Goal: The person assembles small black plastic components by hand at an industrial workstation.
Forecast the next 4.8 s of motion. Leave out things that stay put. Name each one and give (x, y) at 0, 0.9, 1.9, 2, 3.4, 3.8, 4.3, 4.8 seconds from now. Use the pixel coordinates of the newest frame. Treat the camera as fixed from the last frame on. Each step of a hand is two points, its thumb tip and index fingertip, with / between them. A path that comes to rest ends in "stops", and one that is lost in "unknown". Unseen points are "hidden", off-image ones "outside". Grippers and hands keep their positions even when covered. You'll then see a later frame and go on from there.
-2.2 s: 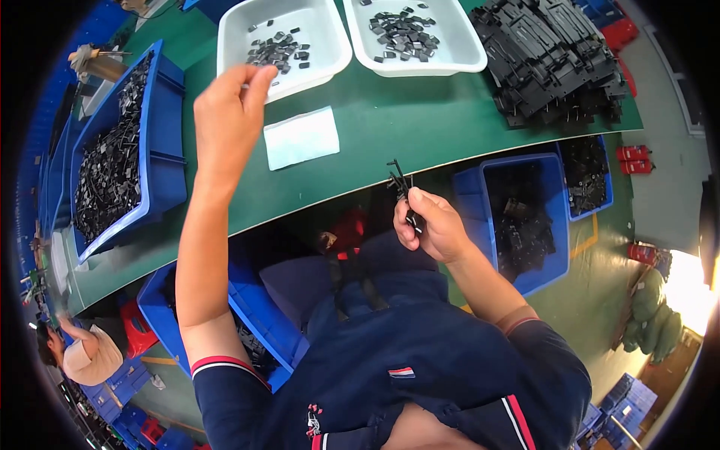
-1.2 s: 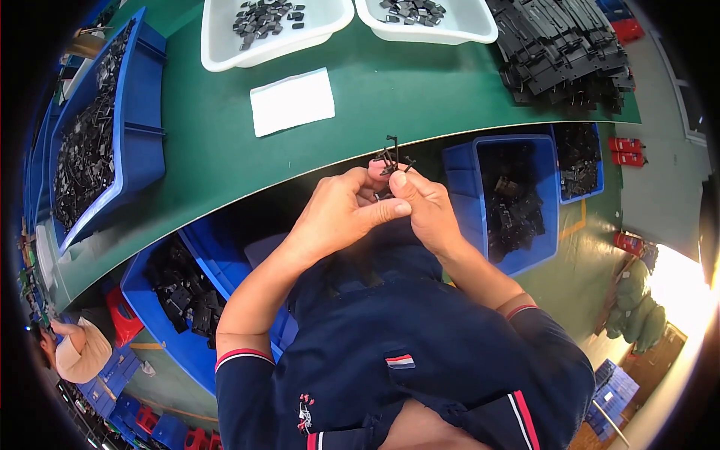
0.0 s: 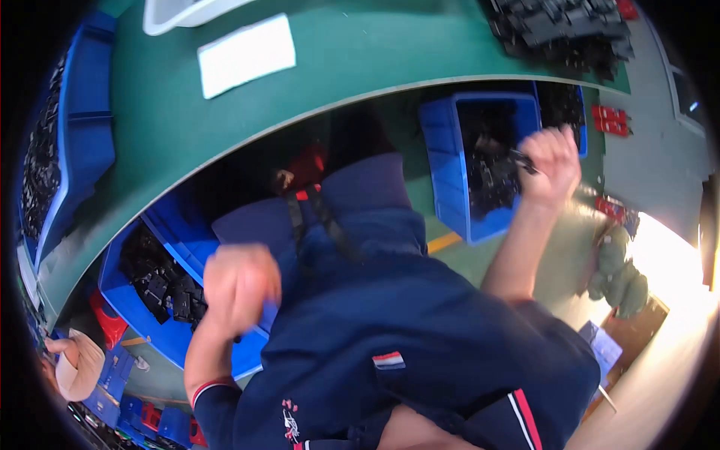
black plastic sprue bundle: (520, 160) (430, 168) (371, 174) (371, 175) (448, 182) (350, 172) (379, 184) (425, 191)
left hand: (260, 272)/(270, 296) (349, 231)/(343, 253) (353, 173)/(361, 189) (353, 174)/(362, 189) (284, 244)/(289, 245) (354, 204)/(355, 209) (352, 219)/(351, 244) unknown
right hand: (555, 110)/(556, 142) (449, 86)/(458, 123) (401, 108)/(397, 133) (400, 109)/(397, 134) (445, 111)/(451, 140) (343, 139)/(336, 153) (379, 138)/(372, 154) (441, 117)/(431, 142)

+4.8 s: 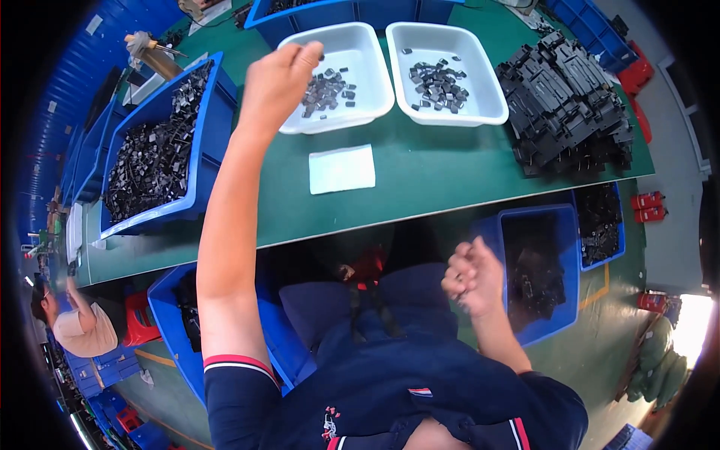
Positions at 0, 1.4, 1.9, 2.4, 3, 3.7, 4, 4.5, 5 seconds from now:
black plastic sprue bundle: (464, 290) (443, 270) hidden hidden (54, 179) hidden hidden hidden hidden
left hand: (321, 55)/(312, 69) (327, 84)/(315, 91) (313, 237)/(343, 223) (294, 283)/(307, 270) (52, 178)/(66, 172) (143, 166)/(141, 169) (153, 183)/(128, 175) (156, 178)/(129, 177) (147, 184)/(135, 176)
right hand: (482, 236)/(473, 254) (439, 239)/(431, 246) (309, 242)/(308, 237) (271, 276)/(270, 261) (335, 260)/(340, 258) (354, 285)/(361, 282) (359, 285)/(368, 284) (336, 283)/(345, 281) (344, 290)/(353, 286)

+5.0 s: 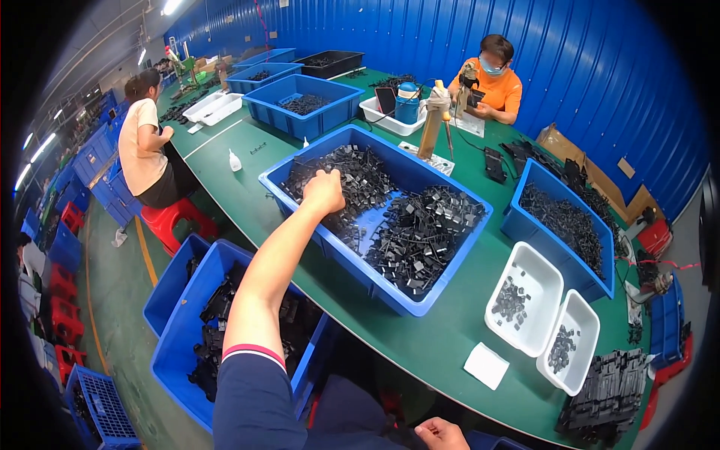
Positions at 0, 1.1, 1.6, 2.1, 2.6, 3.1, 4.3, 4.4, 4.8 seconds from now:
black plastic sprues with square tabs: hidden (307, 157) (312, 158) (328, 176) (437, 382) (435, 348) stops
left hand: (337, 199)/(332, 178) (316, 128)/(311, 131) (321, 133)/(313, 136) (329, 151)/(337, 153) (454, 356)/(458, 356) (420, 326)/(428, 321) (421, 339)/(420, 329) (422, 340)/(421, 330) (430, 342)/(433, 334)
right hand: (421, 428)/(422, 428) (419, 442)/(422, 441) (419, 440)/(422, 440) (416, 444)/(419, 443) (454, 384)/(440, 368) (452, 366)/(454, 357) (428, 360)/(447, 348) (428, 360)/(447, 348) (442, 353)/(444, 346)

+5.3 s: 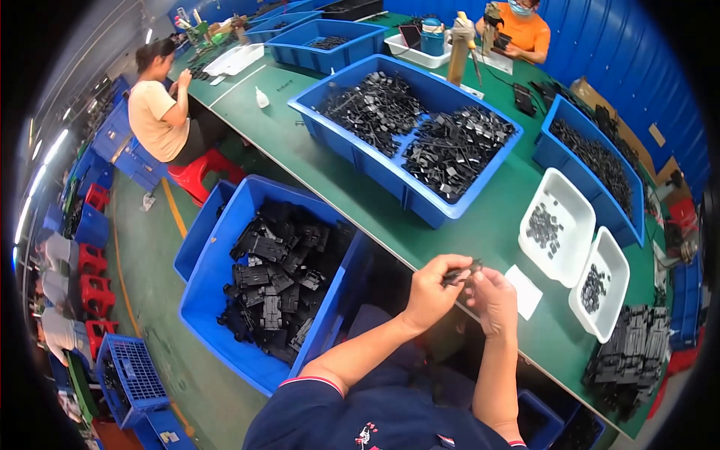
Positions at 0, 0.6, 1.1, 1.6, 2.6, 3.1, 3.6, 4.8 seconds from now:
black plastic sprues with square tabs: (465, 273) (470, 265) (470, 270) (461, 288) (475, 277) (477, 282) (465, 286) (452, 326)
left hand: (467, 272)/(465, 260) (463, 261)/(461, 250) (463, 264)/(460, 257) (462, 297)/(456, 276) (466, 273)/(474, 257) (462, 306)/(475, 259) (448, 248)/(469, 244) (462, 329)/(457, 331)
right hand: (476, 274)/(476, 271) (473, 272)/(473, 264) (487, 269)/(490, 264) (472, 295)/(469, 289) (478, 278)/(479, 277) (485, 281)/(487, 276) (471, 289)/(476, 282) (459, 336)/(466, 317)

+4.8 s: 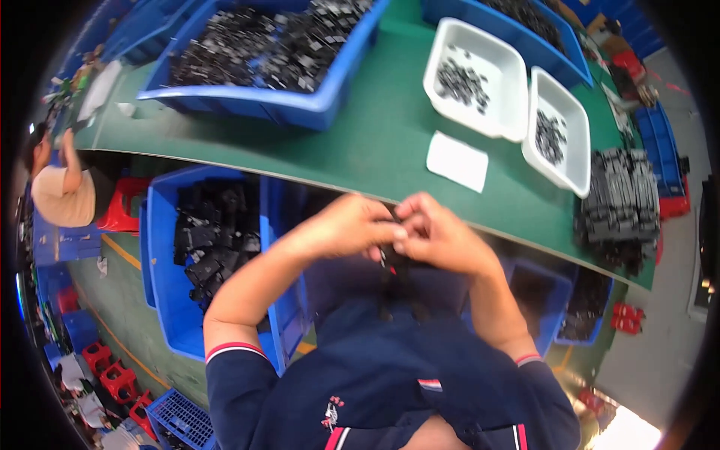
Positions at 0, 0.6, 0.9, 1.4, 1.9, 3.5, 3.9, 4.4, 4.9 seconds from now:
black plastic sprues with square tabs: (390, 234) (391, 259) (395, 274) (423, 331) (430, 371) (440, 326) (468, 327) (433, 291) (433, 296)
left hand: (402, 234)/(400, 237) (402, 273)/(387, 263) (405, 281)/(389, 287) (430, 335)/(399, 350) (423, 370)/(388, 377) (439, 312)/(421, 339) (317, 258)/(307, 288) (424, 275)/(408, 308) (429, 288)/(410, 318)
right hand: (402, 243)/(403, 217) (399, 275)/(403, 264) (399, 291)/(405, 270) (435, 340)/(446, 342) (443, 373)/(453, 368) (450, 328)/(457, 340) (483, 322)/(488, 340) (438, 283)/(427, 306) (430, 311)/(427, 323)

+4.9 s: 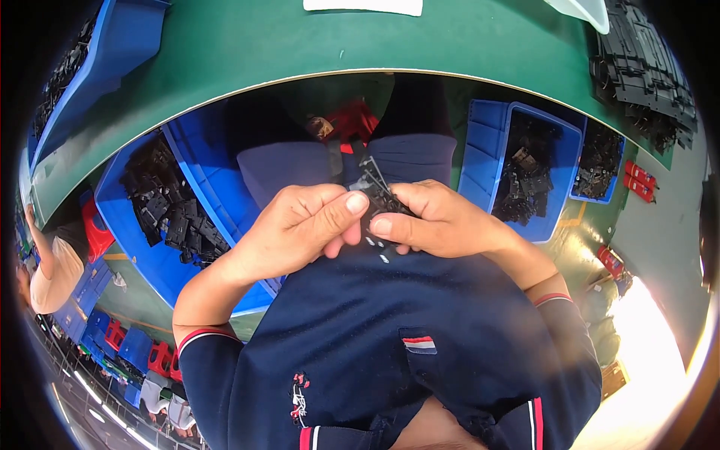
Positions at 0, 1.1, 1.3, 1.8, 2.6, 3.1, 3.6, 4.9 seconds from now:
black plastic sprues with square tabs: (378, 198) (446, 198) (446, 197) (438, 163) (418, 279) (422, 178) (401, 211) hidden
right hand: (375, 227)/(384, 235) (447, 205)/(436, 220) (450, 200)/(438, 211) (442, 172)/(428, 187) (453, 285)/(456, 277) (431, 177)/(409, 196) (426, 213)/(430, 238) (626, 136)/(613, 166)

